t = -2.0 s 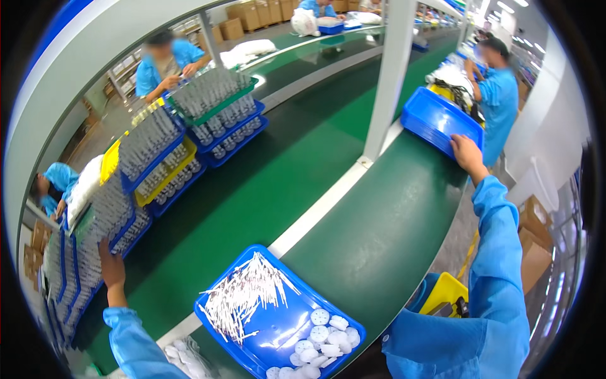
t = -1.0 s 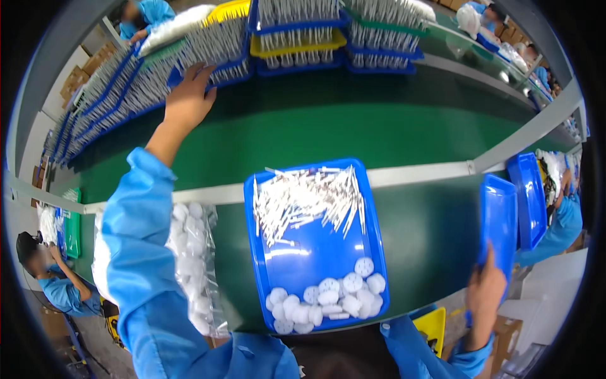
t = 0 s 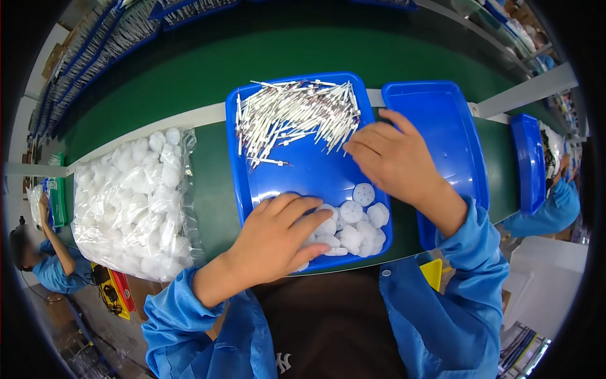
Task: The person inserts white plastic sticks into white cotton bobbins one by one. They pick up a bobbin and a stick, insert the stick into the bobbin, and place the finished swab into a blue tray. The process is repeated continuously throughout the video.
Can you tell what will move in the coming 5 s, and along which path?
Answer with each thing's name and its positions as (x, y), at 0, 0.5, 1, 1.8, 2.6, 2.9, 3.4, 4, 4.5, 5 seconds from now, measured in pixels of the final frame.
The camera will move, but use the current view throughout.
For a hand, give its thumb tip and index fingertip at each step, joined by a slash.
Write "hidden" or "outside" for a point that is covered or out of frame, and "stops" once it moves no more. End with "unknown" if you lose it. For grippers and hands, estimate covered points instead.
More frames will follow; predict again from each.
white perforated round bobbin: hidden (315, 175) (311, 153) (293, 148) (304, 149) (308, 162) (314, 167) (292, 163) (295, 157) (291, 151)
white plastic stick: hidden (396, 169) (352, 157) (319, 157) (331, 155) (327, 159) (321, 166) (312, 176) (313, 182) (314, 176)
left hand: (319, 247)/(328, 215) (307, 185)/(304, 165) (305, 164)/(311, 140) (294, 160)/(295, 137) (311, 164)/(298, 129) (315, 179)/(307, 146) (317, 181)/(312, 154) (308, 182)/(307, 151) (297, 162)/(303, 139) (293, 161)/(293, 136)
right hand: (361, 158)/(352, 148) (387, 176)/(392, 168) (352, 165)/(353, 149) (328, 168)/(323, 154) (318, 165)/(321, 149) (321, 171)/(316, 147) (324, 179)/(317, 150) (357, 156)/(356, 148) (349, 149)/(339, 141) (324, 169)/(318, 151)

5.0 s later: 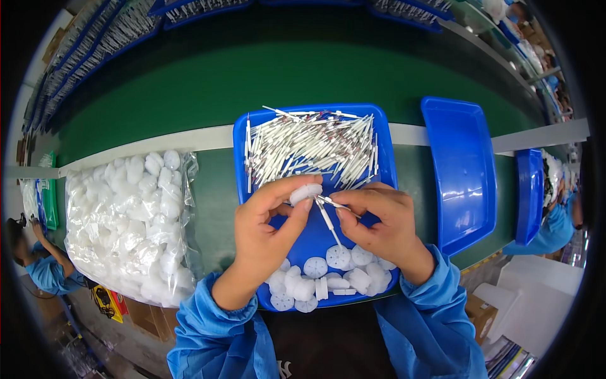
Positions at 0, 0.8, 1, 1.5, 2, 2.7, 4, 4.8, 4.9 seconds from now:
white perforated round bobbin: (306, 194) (317, 201) (313, 204) (317, 201) (328, 209) (313, 206) (299, 190) (296, 195) (291, 197)
white plastic stick: (329, 224) hidden hidden hidden hidden hidden (315, 227) hidden hidden
white plastic stick: (335, 204) (329, 199) (324, 197) (341, 200) (338, 206) (333, 217) (325, 217) hidden hidden
white plastic stick: hidden hidden hidden hidden hidden hidden (327, 202) (313, 197) (307, 197)
left hand: (308, 205)/(310, 178) (308, 205)/(321, 183) (308, 214)/(315, 188) (321, 219)/(315, 187) (327, 226)/(331, 195) (319, 222)/(324, 195) (301, 200)/(303, 174) (291, 200)/(298, 180) (289, 202)/(296, 182)
right hand: (339, 213)/(335, 197) (329, 208)/(335, 203) (328, 207)/(334, 199) (335, 207)/(338, 190) (339, 209)/(339, 194) (358, 214)/(360, 200) (331, 214)/(331, 201) (314, 205)/(319, 204) (310, 204)/(316, 203)

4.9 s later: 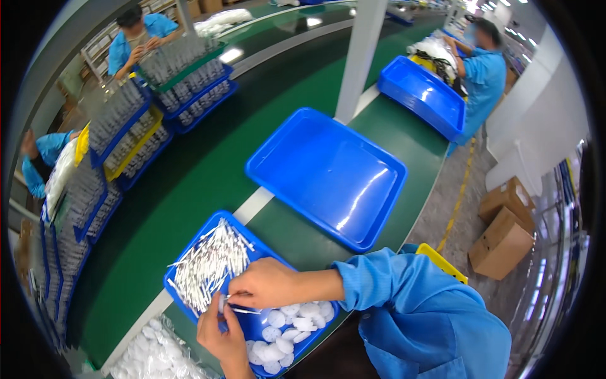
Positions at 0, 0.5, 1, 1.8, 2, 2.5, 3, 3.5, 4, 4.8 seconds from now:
white perforated round bobbin: (222, 303) (221, 302) (211, 302) (232, 302) (235, 301) (232, 299) (197, 311) (180, 311) (189, 286) (208, 291)
white plastic stick: (230, 297) (228, 294) (227, 292) hidden hidden hidden (216, 306) hidden hidden hidden
white plastic stick: hidden hidden hidden hidden hidden hidden hidden hidden (215, 269) (220, 287)
left hand: (224, 306)/(215, 294) (225, 304)/(216, 298) (220, 303)/(204, 292) (245, 305)/(220, 293) (247, 304)/(222, 292) (243, 304)/(220, 290) (198, 315)/(189, 301) (167, 315)/(167, 300) (181, 288)/(178, 275) (207, 293)/(203, 281)
right hand: (235, 299)/(241, 295) (229, 301)/(241, 297) (226, 299)/(222, 290) (241, 302)/(229, 290) (242, 300)/(231, 288) (240, 292)/(237, 285) (240, 303)/(240, 295) (231, 299)/(222, 294) (213, 279)/(213, 273) (227, 294)/(221, 284)

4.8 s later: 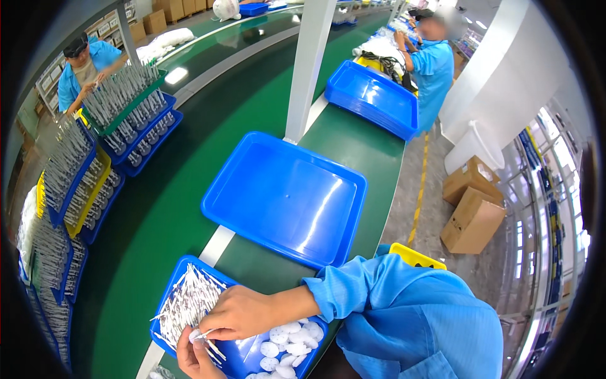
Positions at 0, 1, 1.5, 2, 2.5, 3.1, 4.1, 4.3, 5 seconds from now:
white perforated round bobbin: (196, 336) (200, 345) (196, 342) (202, 336) (205, 334) (214, 334) (218, 338) (218, 339) (207, 342)
left hand: (195, 339)/(188, 327) (193, 347)/(192, 337) (195, 346)/(187, 334) (205, 345)/(193, 331) (212, 340)/(197, 328) (221, 339)/(203, 329) (230, 339)/(206, 332) (230, 340)/(205, 333) (198, 346)/(198, 331)
right hand: (215, 337)/(207, 329) (218, 337)/(214, 333) (214, 341)/(208, 335) (226, 333)/(212, 330) (226, 329)/(217, 325) (224, 330)/(221, 325) (227, 334)/(209, 323) (226, 334)/(209, 326) (241, 303)/(235, 304)

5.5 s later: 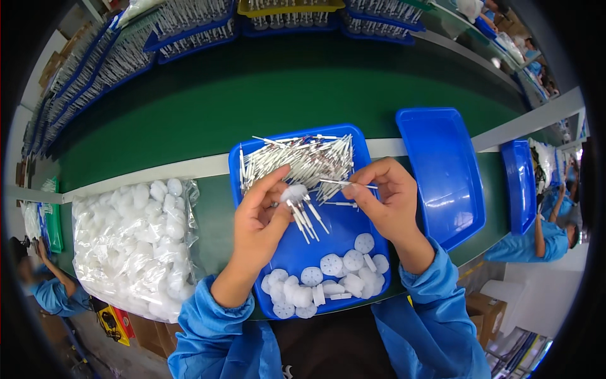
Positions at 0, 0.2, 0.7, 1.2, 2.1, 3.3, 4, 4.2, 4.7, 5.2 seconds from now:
white perforated round bobbin: (294, 193) (297, 192) (293, 189) (279, 190) (295, 198) (299, 192) (310, 202) (307, 199) (309, 208) (313, 210)
white plastic stick: (347, 184) (317, 201) (320, 200) (298, 196) (300, 194) (316, 204) (318, 201) (315, 194) hidden hidden
left hand: (287, 206)/(286, 171) (288, 205)/(289, 182) (285, 202)/(286, 182) (259, 194)/(260, 180) (270, 202)/(276, 178) (289, 205)/(292, 184) (301, 213)/(302, 195) (304, 212)/(300, 191) (311, 220)/(306, 196) (313, 221)/(312, 198)
right hand: (342, 197)/(350, 185) (323, 206)/(322, 191) (323, 207)/(318, 193) (311, 209)/(309, 197) (305, 203)/(310, 195) (323, 212)/(321, 201) (322, 207)/(328, 207) (319, 206)/(324, 199) (321, 212)/(317, 191) (324, 210)/(321, 195)

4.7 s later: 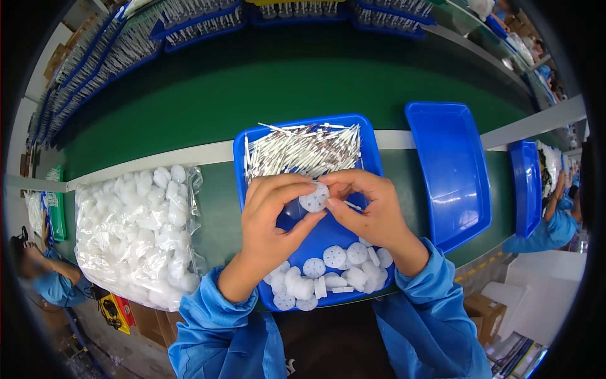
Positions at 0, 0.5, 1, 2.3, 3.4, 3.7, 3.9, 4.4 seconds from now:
white perforated round bobbin: (313, 197) (318, 200) (331, 224) (301, 231) (464, 127) (466, 123) (469, 132) (469, 132)
left hand: (315, 211)/(311, 186) (317, 212)/(317, 188) (295, 232)/(297, 191) (283, 227)/(285, 215) (282, 223)/(285, 217) (297, 248)/(297, 225) (319, 280)/(324, 245) (323, 263)/(331, 249)
right hand: (326, 203)/(322, 181) (329, 201)/(326, 185) (327, 232)/(329, 220) (298, 225)/(300, 218) (441, 129)/(448, 140) (453, 134)/(457, 129) (436, 166)/(436, 160) (351, 223)/(350, 209)

